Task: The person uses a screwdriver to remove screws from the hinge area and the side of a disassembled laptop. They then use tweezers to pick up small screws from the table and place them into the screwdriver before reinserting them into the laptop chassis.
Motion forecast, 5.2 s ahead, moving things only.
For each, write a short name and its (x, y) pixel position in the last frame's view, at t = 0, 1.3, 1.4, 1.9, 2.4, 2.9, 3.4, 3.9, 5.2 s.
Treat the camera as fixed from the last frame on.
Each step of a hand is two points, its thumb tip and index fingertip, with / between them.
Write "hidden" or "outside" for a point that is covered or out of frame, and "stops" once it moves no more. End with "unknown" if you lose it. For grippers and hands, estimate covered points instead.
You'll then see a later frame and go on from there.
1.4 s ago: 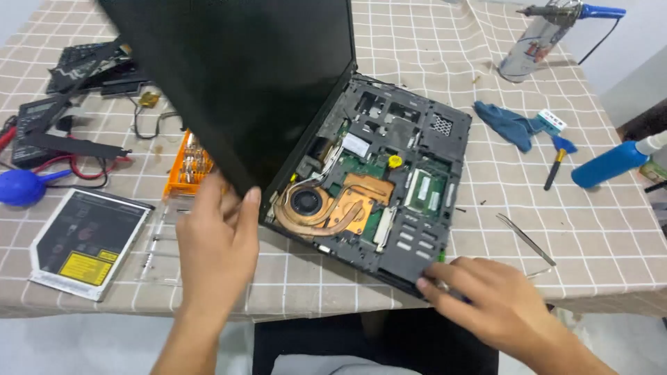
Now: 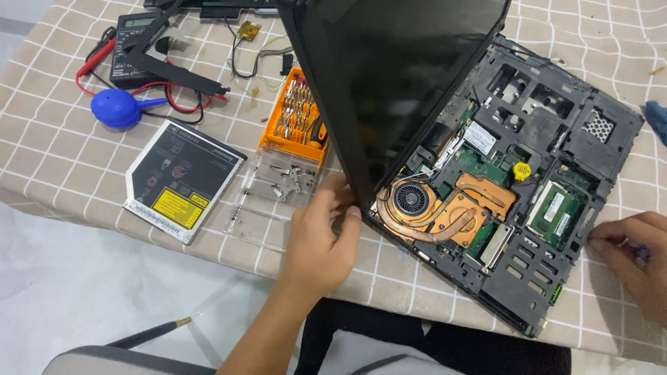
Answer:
blue and grey screwdriver: (641, 253) (404, 224) (404, 226) (397, 227) (401, 223) hidden hidden hidden (530, 174)
left hand: (355, 210)/(358, 178) (341, 207)/(350, 167) (340, 208)/(350, 167) (341, 209)/(351, 168) (341, 210)/(352, 168) (341, 212)/(352, 170) (342, 211)/(353, 171) (343, 210)/(355, 177) (359, 217)/(351, 165)
right hand: (596, 242)/(591, 238) (379, 213)/(396, 212) (381, 213)/(398, 214) (378, 211)/(392, 211) (383, 212)/(398, 206) (380, 211)/(382, 211) (367, 212)/(374, 212) (362, 210)/(372, 210) (582, 154)/(547, 163)

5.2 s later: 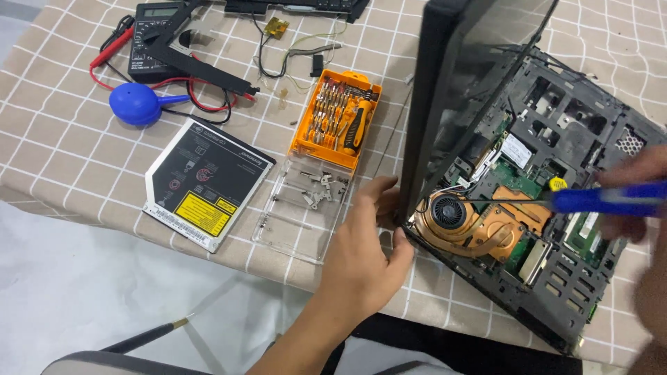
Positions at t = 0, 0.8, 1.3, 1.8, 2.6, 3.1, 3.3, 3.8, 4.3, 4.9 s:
blue and grey screwdriver: (589, 200) (531, 191) (527, 190) (514, 195) (513, 202) (513, 201) (514, 201) (520, 207) (518, 218) (498, 218)
left hand: (400, 235)/(392, 180) (409, 233)/(398, 186) (410, 232)/(399, 186) (409, 233)/(400, 186) (410, 235)/(402, 188) (417, 233)/(406, 222) (410, 240)/(416, 224) (412, 235)/(419, 228) (413, 239)/(417, 225) (417, 241)/(417, 223)
right hand: (660, 186)/(602, 188) (541, 181)/(589, 152) (535, 181)/(585, 145) (505, 200)/(575, 155) (498, 210)/(566, 166) (497, 212)/(556, 165) (498, 206)/(545, 179) (505, 219)/(555, 187) (501, 256)/(592, 185) (513, 237)/(554, 189)

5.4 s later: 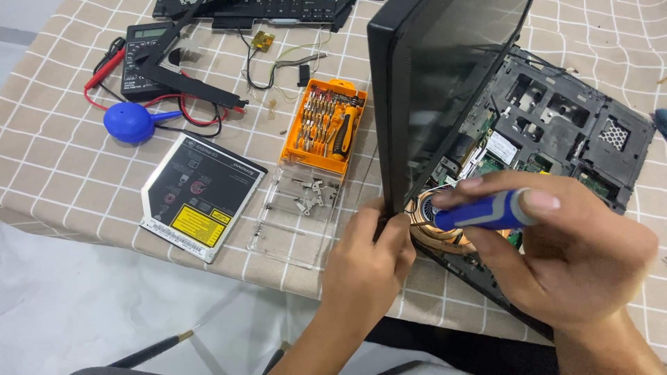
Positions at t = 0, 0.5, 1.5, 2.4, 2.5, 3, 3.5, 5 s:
blue and grey screwdriver: (469, 214) (466, 205) (488, 207) (496, 236) (495, 235) (495, 230) (483, 222) (488, 207)
left hand: (398, 243)/(405, 220) (395, 236)/(406, 215) (390, 236)/(395, 231) (410, 230)/(406, 216) (410, 229)/(405, 220) (411, 231)/(402, 221) (411, 228)/(407, 217) (393, 240)/(379, 219)
right hand: (477, 230)/(522, 189) (484, 215)/(530, 178) (511, 226)/(535, 198) (509, 245)/(534, 220) (512, 245)/(531, 217) (494, 238)/(533, 207) (495, 226)/(518, 190) (478, 219)/(546, 176)

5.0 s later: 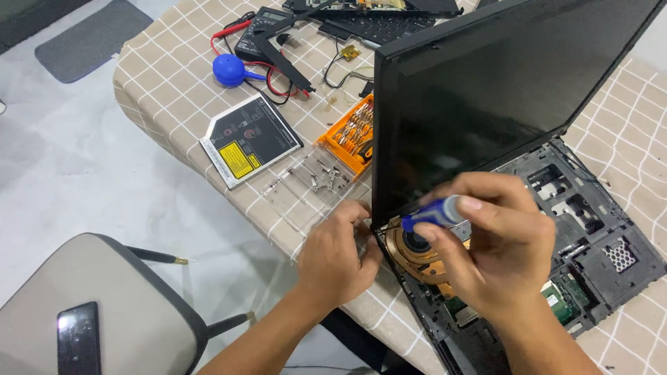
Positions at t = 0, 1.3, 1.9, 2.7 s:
blue and grey screwdriver: (426, 216) (422, 205) (429, 215) (434, 228)
left hand: (369, 239)/(364, 215) (370, 241)/(366, 212) (381, 240)/(375, 229) (385, 235)/(382, 230)
right hand: (422, 228)/(465, 201) (438, 216)/(467, 196) (436, 215)/(453, 190) (460, 235)/(437, 209)

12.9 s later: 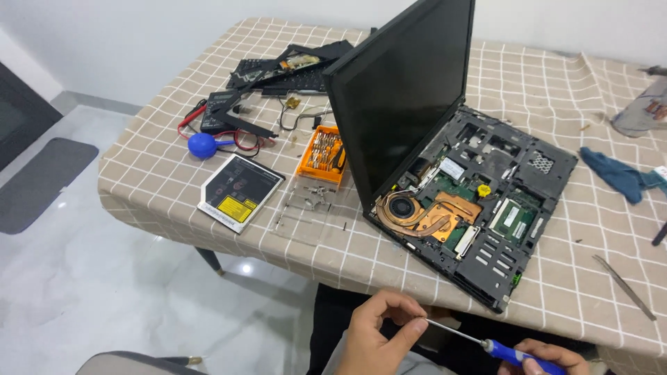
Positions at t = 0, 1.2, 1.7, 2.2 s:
blue and grey screwdriver: (502, 351) (494, 337) (505, 332) (511, 332)
left hand: (424, 319)/(418, 313) (414, 300)/(402, 282) (424, 295)/(414, 283) (426, 296)/(416, 283)
right hand: (525, 364)/(541, 355) (522, 358)/(524, 345) (535, 353)/(535, 342) (539, 353)/(542, 342)

